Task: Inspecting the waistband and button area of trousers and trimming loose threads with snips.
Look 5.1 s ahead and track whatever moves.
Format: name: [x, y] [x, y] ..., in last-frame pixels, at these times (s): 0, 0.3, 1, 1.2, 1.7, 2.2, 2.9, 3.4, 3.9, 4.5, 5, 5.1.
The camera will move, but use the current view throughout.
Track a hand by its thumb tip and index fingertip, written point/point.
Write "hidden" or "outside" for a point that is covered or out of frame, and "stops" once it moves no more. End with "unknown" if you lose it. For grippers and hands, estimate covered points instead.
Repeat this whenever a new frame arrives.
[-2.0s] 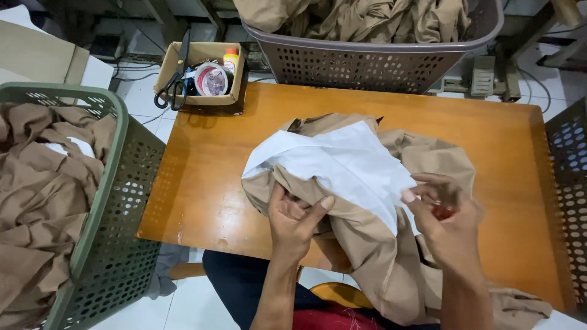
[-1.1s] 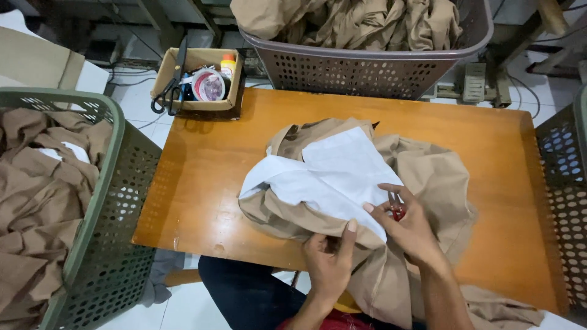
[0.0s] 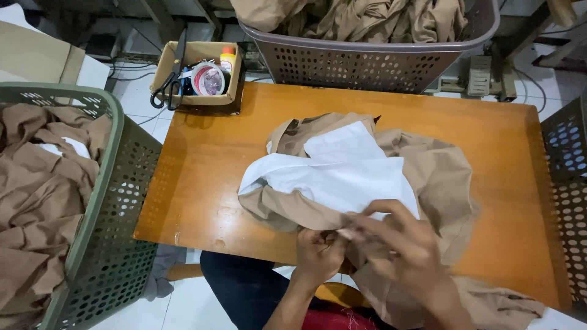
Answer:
khaki trousers with white pocket linings: [362, 194] [360, 185] [363, 195] [363, 191] [359, 192] [357, 198] [360, 206] [366, 211] [362, 209] [355, 208] [357, 203] [357, 198]
red-handled thread snips: [390, 249] [382, 236] [380, 261] [359, 210] [361, 190] [361, 182] [355, 190] [374, 159] [360, 158] [362, 192] [404, 198] [421, 198]
left hand: [350, 227]/[335, 250] [349, 228]/[339, 244] [368, 227]/[361, 231] [376, 234]/[367, 224] [330, 243]/[320, 242] [276, 196]/[281, 194] [284, 184]/[280, 150] [301, 178]/[297, 165] [309, 192]/[302, 172] [269, 188]/[275, 149] [258, 159]/[252, 130] [252, 148]/[244, 117]
right hand: [355, 232]/[355, 212] [346, 228]/[336, 212] [341, 257]/[340, 246] [330, 210]/[333, 184] [337, 187]/[344, 191] [323, 201]/[324, 162] [322, 200]/[330, 157] [342, 178]/[349, 161] [352, 178]/[375, 182] [350, 190]/[340, 170] [387, 202]/[378, 176] [408, 191]/[397, 179]

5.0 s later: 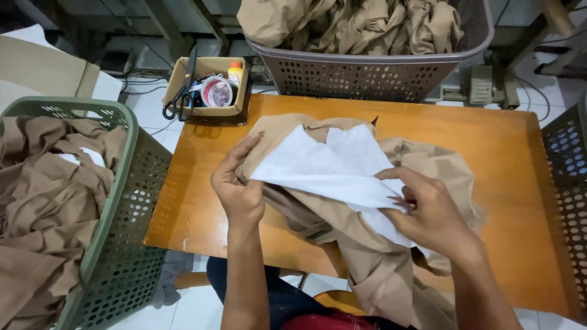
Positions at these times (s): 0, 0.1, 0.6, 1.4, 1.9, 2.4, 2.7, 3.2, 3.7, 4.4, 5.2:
khaki trousers with white pocket linings: [358, 206] [358, 201] [355, 192] [349, 197] [344, 190] [351, 192] [353, 196] [354, 194] [356, 193] [360, 203] [369, 200]
red-handled thread snips: [404, 202] [420, 202] [408, 214] [388, 235] [453, 203] [439, 210] [389, 262] [379, 239] [448, 231] [455, 221] [450, 243]
left hand: [263, 165]/[257, 138] [257, 154]/[250, 126] [253, 118]/[247, 114] [249, 150]/[241, 145] [251, 159]/[241, 152] [251, 165]/[239, 156] [256, 172]/[243, 162] [254, 180]/[240, 168] [256, 173]/[236, 156] [234, 212]/[221, 160] [377, 235]/[376, 236]
right hand: [387, 206]/[377, 180] [407, 195]/[397, 184] [308, 264]/[289, 248] [366, 220]/[363, 216] [424, 177]/[427, 170] [405, 189]/[415, 185] [350, 252]/[367, 227] [360, 233]/[362, 230] [411, 225]/[419, 226] [398, 230]/[396, 221] [397, 253]/[387, 224]

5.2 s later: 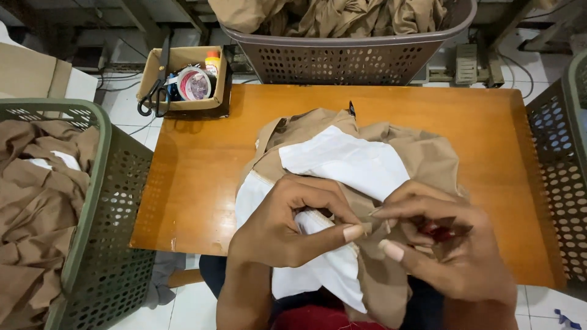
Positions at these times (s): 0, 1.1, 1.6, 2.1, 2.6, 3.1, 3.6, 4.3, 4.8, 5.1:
red-handled thread snips: [438, 232] [438, 242] [403, 236] [409, 232] [410, 233] [400, 237] [396, 236] [397, 235] [403, 226] [403, 224]
left hand: [363, 229]/[361, 231] [369, 227]/[368, 222] [372, 237]/[370, 234] [370, 239]/[371, 234] [371, 241]/[371, 236] [369, 240]/[370, 236] [369, 240]/[368, 233] [363, 232]/[364, 228] [351, 218]/[356, 214] [346, 214]/[348, 211]
right hand: [385, 245]/[374, 215] [399, 243]/[393, 217] [396, 241]/[382, 215] [394, 247]/[378, 220] [395, 244]/[381, 221] [393, 245]/[381, 222] [392, 243]/[383, 223] [398, 250]/[386, 227] [359, 223]/[358, 202] [357, 206]/[361, 205]

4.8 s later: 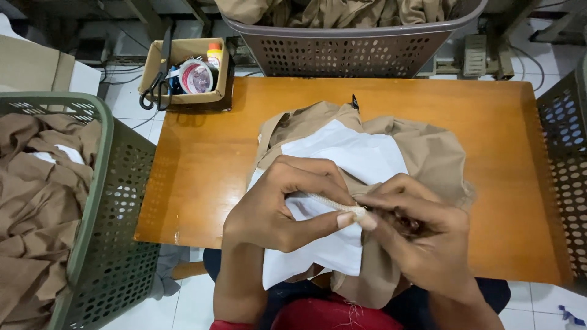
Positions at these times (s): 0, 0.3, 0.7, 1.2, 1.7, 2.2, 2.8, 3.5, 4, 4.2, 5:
khaki trousers with white pocket linings: [358, 188] [355, 188] [355, 190] [376, 176] [357, 161] [352, 160] [345, 152] [344, 156] [328, 163] [335, 163] [353, 158]
red-handled thread snips: [408, 223] [408, 220] [385, 253] [499, 100] [417, 215] [512, 210] [529, 148] [514, 200] [524, 218] [499, 222] outside
left hand: [354, 214]/[359, 211] [349, 210]/[352, 207] [335, 177]/[334, 177] [301, 107]/[301, 107] [277, 49]/[278, 51] [250, 71]/[247, 70] [218, 65]/[218, 66] [206, 70]/[205, 70] [196, 81]/[194, 83] [197, 82]/[197, 85] [202, 91]/[197, 92]
right hand: [362, 219]/[361, 197] [361, 202]/[365, 201] [344, 243]/[373, 218] [439, 111]/[460, 109] [385, 197]/[420, 184] [486, 193]/[487, 193] [490, 139]/[502, 137] [488, 183]/[486, 180] [488, 204]/[493, 189] [465, 203]/[480, 197] outside

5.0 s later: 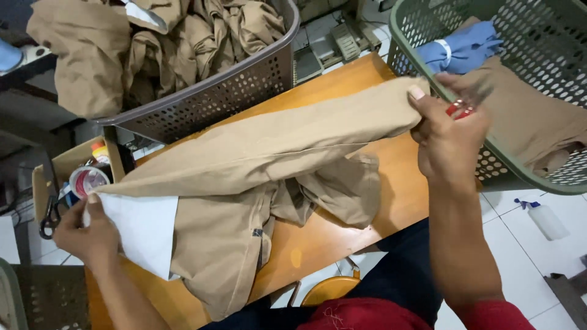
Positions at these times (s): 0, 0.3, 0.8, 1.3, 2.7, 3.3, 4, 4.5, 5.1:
khaki trousers with white pocket linings: [248, 188] [239, 191] [222, 194] [238, 197] [236, 192] [229, 192] [233, 201] [233, 201] [227, 201]
red-handled thread snips: [467, 102] [388, 123] [316, 161] [405, 131] [361, 158] [327, 161] [355, 134] [354, 178] [324, 213]
left hand: [93, 196]/[89, 199] [239, 202]/[188, 166] [235, 188]/[256, 202] [213, 186]/[234, 199] [234, 192]/[249, 191] [265, 184]/[263, 201] [215, 180]/[232, 199] [206, 183]/[225, 199] [227, 157]/[245, 180]
right hand: [413, 93]/[427, 86] [331, 115]/[346, 99] [283, 170]/[278, 157] [379, 137]/[379, 141] [332, 167]/[336, 124] [290, 174]/[281, 133] [339, 149]/[333, 141] [333, 183]/[324, 186] [297, 204]/[291, 199]

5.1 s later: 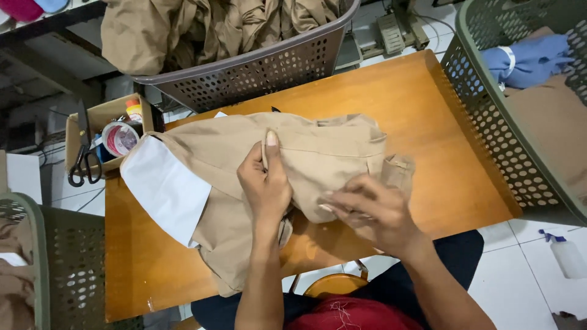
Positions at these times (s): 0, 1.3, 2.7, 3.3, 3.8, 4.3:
khaki trousers with white pocket linings: [261, 183] [257, 185] [262, 196] [261, 201] stops
red-handled thread snips: [362, 215] [394, 190] [317, 146] [351, 187] [337, 231] [345, 254]
left hand: [268, 138]/[283, 164] [335, 160]/[337, 182] [178, 183]/[192, 207] [257, 231]/[257, 205] [270, 227]/[282, 221] [263, 242]/[277, 240]
right hand: [333, 199]/[329, 193] [358, 196]/[370, 156] [280, 144]/[290, 164] [313, 188]/[321, 203] [312, 233]/[305, 216] [296, 252]/[281, 233]

